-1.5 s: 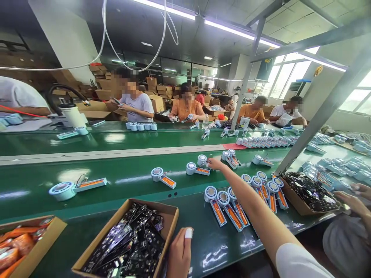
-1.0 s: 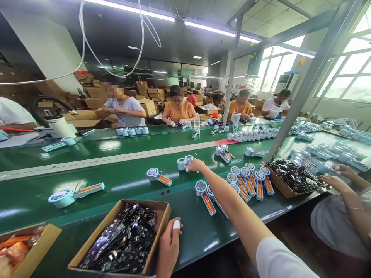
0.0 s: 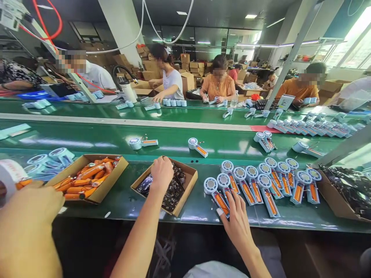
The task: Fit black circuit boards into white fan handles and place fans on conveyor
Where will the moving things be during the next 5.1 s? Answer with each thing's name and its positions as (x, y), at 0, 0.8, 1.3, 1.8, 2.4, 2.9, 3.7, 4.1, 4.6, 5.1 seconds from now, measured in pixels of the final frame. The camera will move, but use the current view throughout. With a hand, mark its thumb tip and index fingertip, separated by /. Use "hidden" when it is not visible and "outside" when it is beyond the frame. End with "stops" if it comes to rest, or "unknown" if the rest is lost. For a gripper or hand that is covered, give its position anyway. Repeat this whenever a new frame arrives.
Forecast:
white handheld fan with orange battery: (216, 194) (215, 194) (213, 194) (214, 201) (213, 202) (213, 202) (211, 199) stops
black circuit board: hidden (191, 201) (199, 209) (199, 203) (195, 206) (196, 204) (196, 206) (201, 209) (204, 207) hidden
left hand: (170, 168)/(172, 165) (197, 199)/(198, 193) (204, 206)/(209, 200) (209, 199)/(213, 201) (204, 205)/(209, 205) (206, 203)/(207, 206) (200, 206)/(201, 213) (203, 208)/(203, 218) (202, 210)/(206, 216) unknown
right hand: (222, 209)/(226, 192) (224, 198)/(217, 192) (217, 202)/(211, 201) (219, 207)/(211, 205) (212, 203)/(204, 203) (213, 205)/(207, 202) (213, 204)/(207, 205) (208, 204)/(208, 210) (211, 202)/(205, 206) (213, 203)/(206, 203)

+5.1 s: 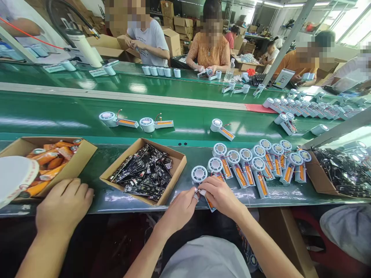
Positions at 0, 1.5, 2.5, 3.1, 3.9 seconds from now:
white handheld fan with orange battery: (203, 185) (202, 189) (201, 188) (199, 193) (198, 186)

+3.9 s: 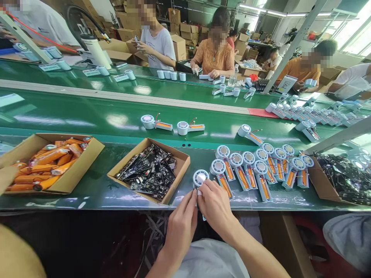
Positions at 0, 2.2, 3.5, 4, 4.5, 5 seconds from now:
white handheld fan with orange battery: (202, 186) (196, 196) (194, 180) (198, 180) (199, 171) (204, 171)
white handheld fan with orange battery: (221, 175) (221, 175) (221, 175) (221, 175) (221, 175) (229, 180)
black circuit board: hidden (199, 200) (197, 183) (202, 185) (201, 176) (189, 176)
left hand: (192, 204)/(200, 192) (195, 191)/(199, 189) (196, 184)/(194, 180) (199, 179)/(202, 182) (201, 179)/(201, 187) (156, 156)/(164, 158)
right hand: (201, 190)/(199, 197) (197, 202)/(205, 217) (204, 202)/(198, 181) (206, 201)/(201, 182) (210, 188)/(205, 171) (229, 186)/(222, 180)

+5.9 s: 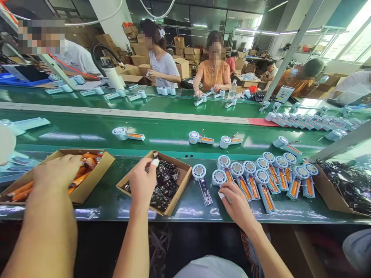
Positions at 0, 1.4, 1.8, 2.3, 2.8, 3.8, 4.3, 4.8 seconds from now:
white handheld fan with orange battery: (222, 185) (218, 193) (220, 192) (219, 199) stops
black circuit board: (155, 157) (207, 208) (208, 206) (206, 204) (205, 204) (206, 204) (205, 204) (207, 201)
left hand: (155, 160)/(154, 162) (210, 207)/(213, 205) (209, 208)/(214, 204) (210, 202)/(214, 201) (209, 205)/(212, 203) (202, 212)/(214, 207) (213, 205)/(215, 209) (212, 205)/(211, 209)
right hand: (225, 193)/(218, 194) (221, 201)/(217, 205) (220, 200)/(214, 202) (216, 202)/(212, 199) (223, 199)/(219, 195) (218, 206)/(211, 206) (218, 206)/(210, 202) (216, 206)/(209, 206)

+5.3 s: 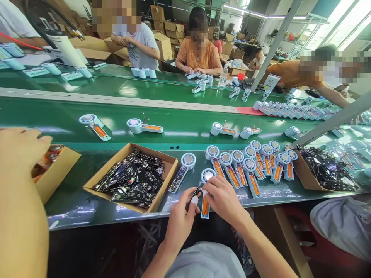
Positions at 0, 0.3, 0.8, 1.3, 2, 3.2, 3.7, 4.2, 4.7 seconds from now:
black circuit board: (194, 197) (195, 193) (192, 197) (191, 194) (191, 198) (190, 196) (220, 205) (223, 208) (215, 193)
left hand: (194, 199)/(197, 190) (192, 202)/(199, 191) (194, 198)/(200, 190) (187, 204)/(201, 190) (192, 198)/(199, 191) (195, 195)/(201, 189) (209, 198)/(210, 193) (211, 202)/(206, 186) (200, 191)/(200, 184)
right hand: (207, 190)/(202, 193) (204, 190)/(199, 195) (206, 189)/(199, 189) (208, 190)/(204, 189) (206, 189)/(198, 191) (204, 187)/(198, 188) (212, 195)/(210, 197) (215, 193)/(215, 189) (221, 195)/(214, 191)

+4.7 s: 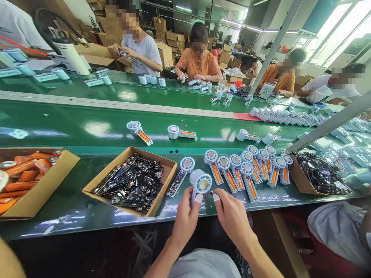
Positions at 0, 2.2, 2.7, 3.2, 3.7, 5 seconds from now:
white handheld fan with orange battery: (181, 175) (181, 175) (181, 175) (183, 171) (184, 170) (239, 130)
white handheld fan with orange battery: (199, 190) (203, 194) (200, 186) (200, 177) (197, 161) (244, 127)
black circuit board: (176, 183) (176, 183) (176, 183) (181, 175) hidden (243, 134)
black circuit board: (213, 196) (211, 200) (205, 195) (203, 182) (198, 167) (247, 132)
white handheld fan with orange battery: (180, 133) (180, 133) (180, 133) (180, 133) (180, 133) (204, 129)
left hand: (198, 194)/(198, 188) (202, 191)/(205, 187) (200, 193)/(201, 186) (185, 181)/(186, 184) (186, 178)/(193, 177) (191, 189)/(198, 191)
right hand: (219, 198)/(212, 195) (217, 209)/(215, 191) (210, 208)/(202, 185) (202, 194)/(197, 185) (192, 177)/(191, 174) (200, 138)/(199, 137)

